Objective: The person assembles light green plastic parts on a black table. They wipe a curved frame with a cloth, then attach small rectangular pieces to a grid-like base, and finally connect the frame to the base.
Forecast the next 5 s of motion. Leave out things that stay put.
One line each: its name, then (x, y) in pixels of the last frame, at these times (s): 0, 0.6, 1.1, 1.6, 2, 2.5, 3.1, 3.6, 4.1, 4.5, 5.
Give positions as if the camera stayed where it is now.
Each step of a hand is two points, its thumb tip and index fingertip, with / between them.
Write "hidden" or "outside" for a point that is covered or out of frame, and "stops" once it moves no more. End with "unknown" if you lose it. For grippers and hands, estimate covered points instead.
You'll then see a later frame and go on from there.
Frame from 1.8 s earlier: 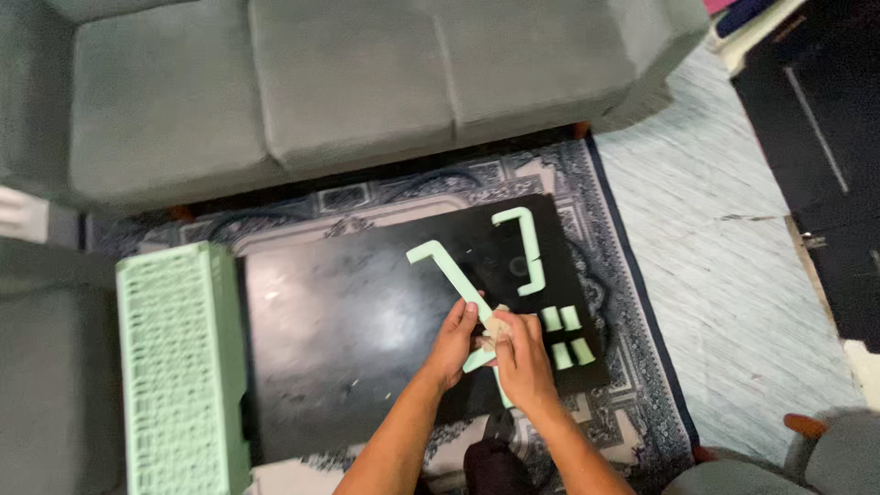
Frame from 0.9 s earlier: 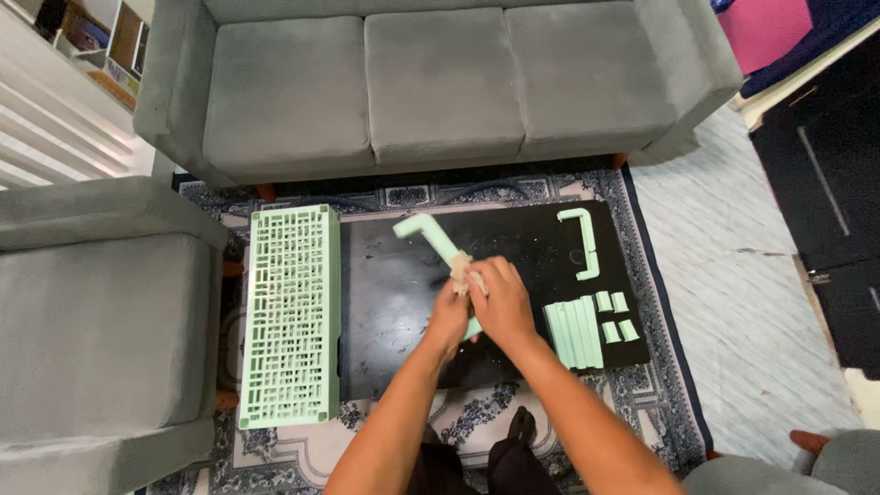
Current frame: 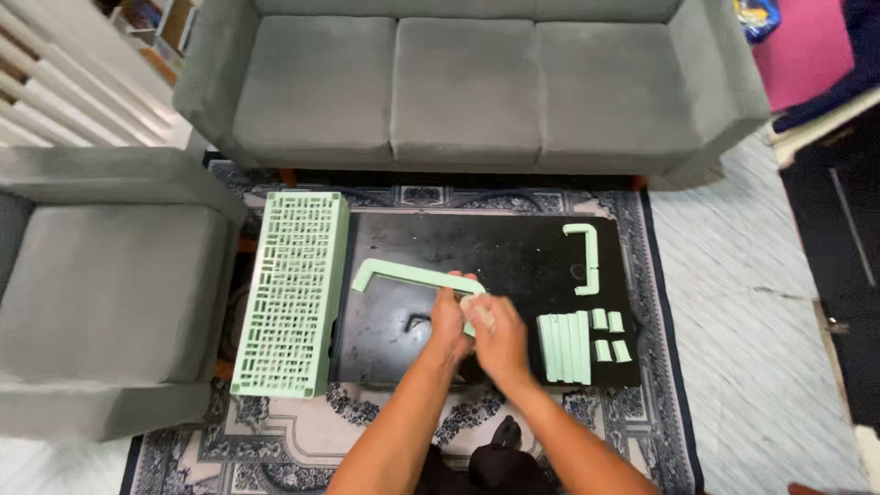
light green U-shaped plastic frame: (422, 276) (416, 281) (472, 301) (497, 343) (490, 332) (481, 336) (475, 339) (475, 330) (480, 318) (487, 313) (474, 313)
beige wiping cloth: (476, 309) (482, 287) (461, 301) (480, 270) (508, 268) (526, 279) (506, 290) (524, 270) (494, 286) (501, 279) (491, 272)
left hand: (448, 280)/(460, 275) (443, 286)/(452, 282) (485, 327)/(499, 332) (497, 371)/(504, 385) (471, 350)/(484, 343) (473, 358)/(463, 344) (463, 350)/(460, 342) (467, 350)/(462, 333) (481, 335)/(474, 309) (482, 326)/(480, 335) (478, 322)/(471, 330)
right hand: (473, 305)/(476, 300) (486, 287)/(489, 271) (473, 296)/(474, 265) (490, 270)/(481, 253) (512, 262)/(513, 259) (524, 266)/(528, 275) (512, 272)/(499, 264) (530, 259)/(535, 237) (502, 292)/(499, 278) (509, 268)/(493, 253) (494, 270)/(488, 250)

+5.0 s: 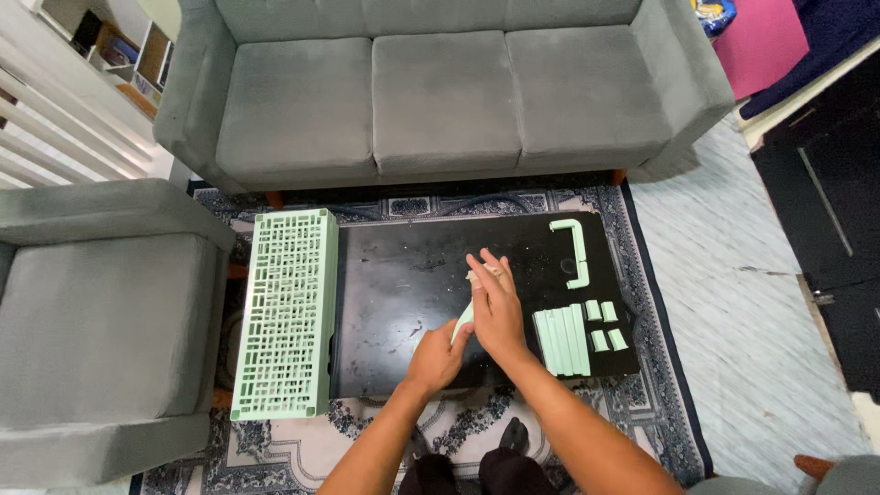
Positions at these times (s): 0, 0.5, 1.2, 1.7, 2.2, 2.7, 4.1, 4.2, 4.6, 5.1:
light green U-shaped plastic frame: (466, 316) (490, 323) (478, 331) (474, 310) (467, 279) (438, 263) (456, 274) (461, 271) (472, 281) (473, 300)
beige wiping cloth: (480, 275) (497, 267) (473, 306) (477, 265) (461, 281) (454, 314) (498, 307) (489, 316) (457, 350) (477, 276)
left hand: (471, 324)/(465, 333) (490, 335)/(481, 346) (468, 319)/(491, 318) (460, 296)/(484, 315) (462, 284)/(477, 279) (419, 248)/(442, 240) (443, 269)/(475, 288) (439, 271)/(465, 267) (459, 281)/(472, 273) (466, 293)/(476, 295)
right hand: (482, 273)/(475, 254) (505, 269)/(489, 258) (484, 309)/(471, 290) (479, 273)/(483, 257) (464, 294)/(468, 274) (454, 326)/(460, 307) (503, 313)/(496, 308) (498, 321)/(500, 306) (470, 344)/(461, 334) (488, 285)/(490, 277)

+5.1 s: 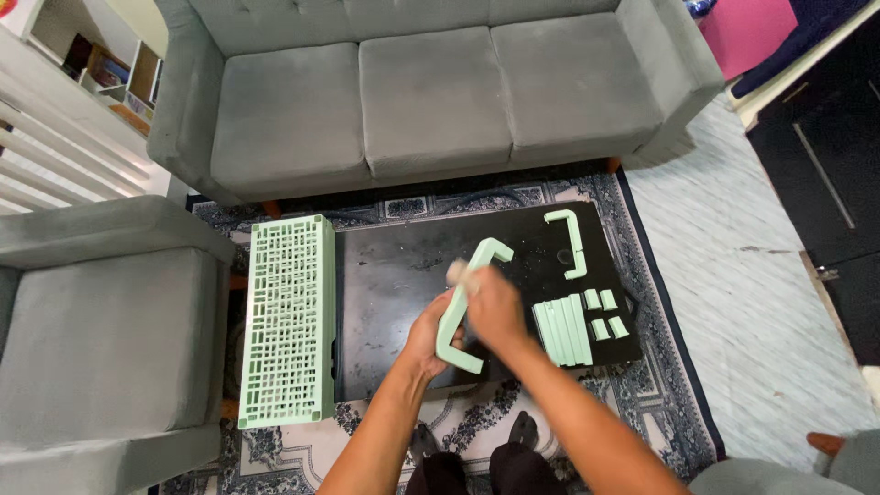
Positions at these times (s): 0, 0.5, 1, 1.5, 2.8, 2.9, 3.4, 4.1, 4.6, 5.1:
light green U-shaped plastic frame: (459, 300) (458, 296) (426, 269) (431, 281) (471, 302) (465, 314) (469, 325) (468, 323) (472, 313) (455, 325)
beige wiping cloth: (461, 275) (474, 243) (434, 327) (481, 293) (492, 265) (474, 267) (478, 270) (479, 279) (495, 254) (479, 281)
left hand: (451, 292)/(462, 294) (448, 295)/(463, 286) (413, 271)/(424, 257) (429, 287)/(435, 270) (478, 322)/(472, 307) (479, 327)/(472, 309) (463, 343)/(461, 324) (478, 336)/(473, 320) (477, 309)/(477, 309) (442, 300)/(464, 314)
right hand: (473, 284)/(474, 276) (476, 251)/(485, 248) (453, 330)/(447, 315) (484, 303)/(484, 289) (501, 270)/(513, 243) (476, 279)/(483, 254) (487, 264)/(479, 262) (474, 282)/(474, 268) (510, 249)/(499, 242) (493, 271)/(487, 268)

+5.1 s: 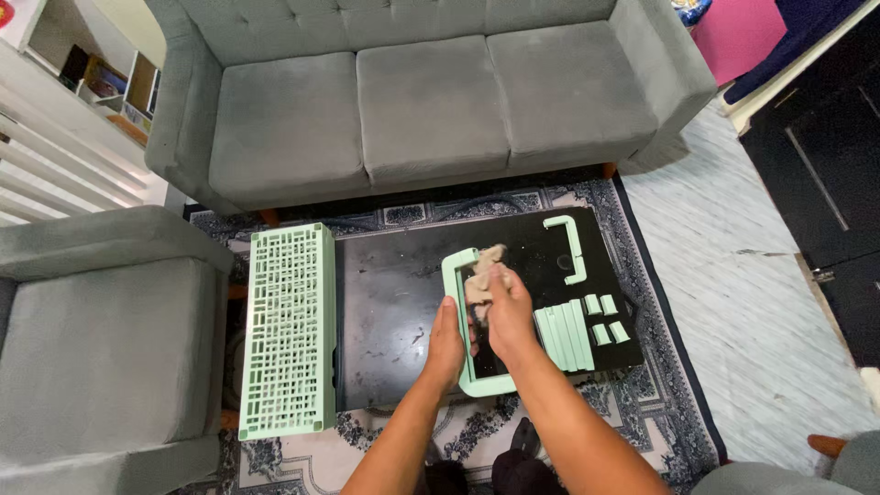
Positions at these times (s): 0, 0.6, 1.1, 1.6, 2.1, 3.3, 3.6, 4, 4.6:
light green U-shaped plastic frame: (459, 323) (477, 336) (470, 333) (431, 296) (404, 290) (406, 312) (400, 310) (408, 309) (425, 308)
beige wiping cloth: (483, 279) (473, 275) (505, 262) (448, 311) (487, 333) (485, 291) (478, 299) (497, 291) (483, 283)
left hand: (446, 299)/(468, 312) (469, 305)/(485, 327) (459, 306)/(476, 316) (414, 282)/(431, 272) (395, 271)/(405, 262) (368, 302)/(398, 299) (361, 302)/(392, 299) (371, 295)/(399, 295) (390, 292)/(417, 297)
right hand: (496, 269)/(490, 266) (467, 273)/(473, 261) (535, 231)/(512, 241) (452, 320)/(449, 309) (493, 311)/(484, 324) (492, 296)/(493, 281) (476, 313)/(481, 289) (501, 294)/(497, 280) (491, 271)/(480, 283)

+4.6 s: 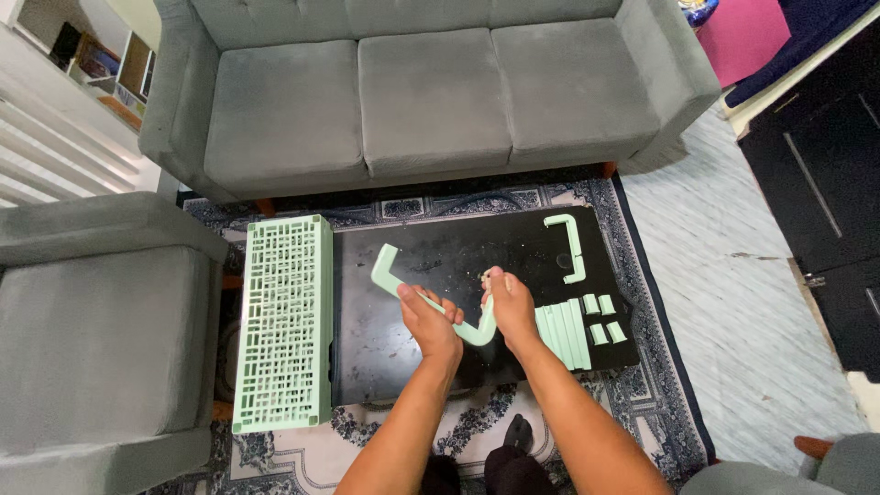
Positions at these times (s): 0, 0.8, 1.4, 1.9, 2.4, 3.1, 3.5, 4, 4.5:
light green U-shaped plastic frame: (430, 307) (423, 304) (440, 311) (450, 322) (428, 311) (440, 301) (436, 282) (448, 284) (507, 277)
beige wiping cloth: (488, 282) (479, 300) (496, 307) (476, 317) (476, 310) (482, 348) (471, 329) (483, 318) (496, 300)
left hand: (396, 289)/(423, 295) (388, 285)/(416, 295) (417, 298)/(437, 300) (440, 309)/(456, 314) (416, 300)/(417, 295) (404, 289)/(436, 288) (433, 274)/(437, 260) (442, 278)/(457, 269) (463, 290)/(478, 296)
right hand: (497, 270)/(485, 282) (478, 286)/(477, 283) (493, 301)/(515, 262) (493, 286)/(473, 292) (473, 308)/(469, 299) (481, 306)/(471, 329) (483, 310)/(486, 307) (486, 313)/(487, 310) (512, 301)/(513, 295)

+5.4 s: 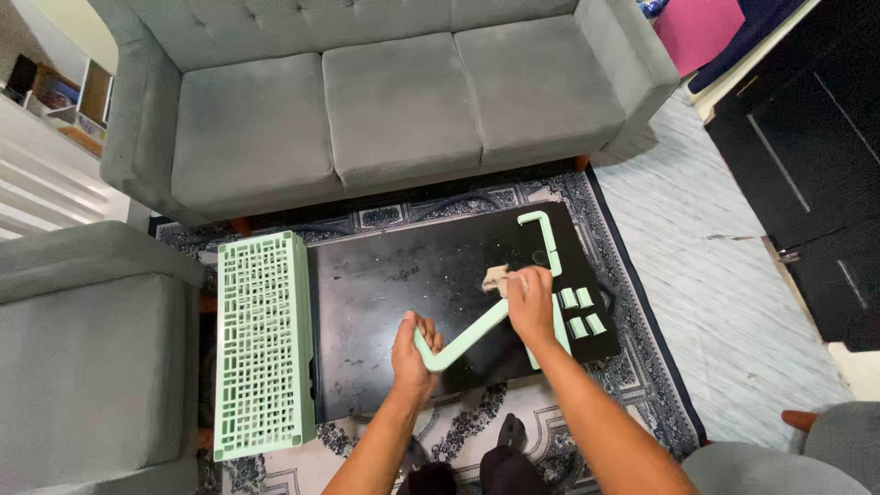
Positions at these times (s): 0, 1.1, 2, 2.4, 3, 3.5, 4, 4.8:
light green U-shaped plastic frame: (476, 331) (469, 316) (452, 317) (438, 296) (423, 288) (445, 279) (469, 279) (449, 296)
beige wiping cloth: (498, 279) (491, 289) (484, 342) (423, 286) (430, 301) (442, 261) (425, 280) (483, 271)
left hand: (408, 314)/(421, 333) (407, 316)/(434, 342) (411, 303)/(436, 326) (413, 305)/(423, 317) (404, 303)/(444, 288) (422, 303)/(444, 297) (410, 307)/(440, 299) (377, 308)/(407, 324)
right hand: (509, 274)/(514, 270) (482, 302)/(467, 282) (476, 279)/(470, 288) (485, 280)/(479, 279) (443, 302)/(432, 281) (446, 289)/(437, 271) (441, 295)/(434, 276) (498, 275)/(494, 273)

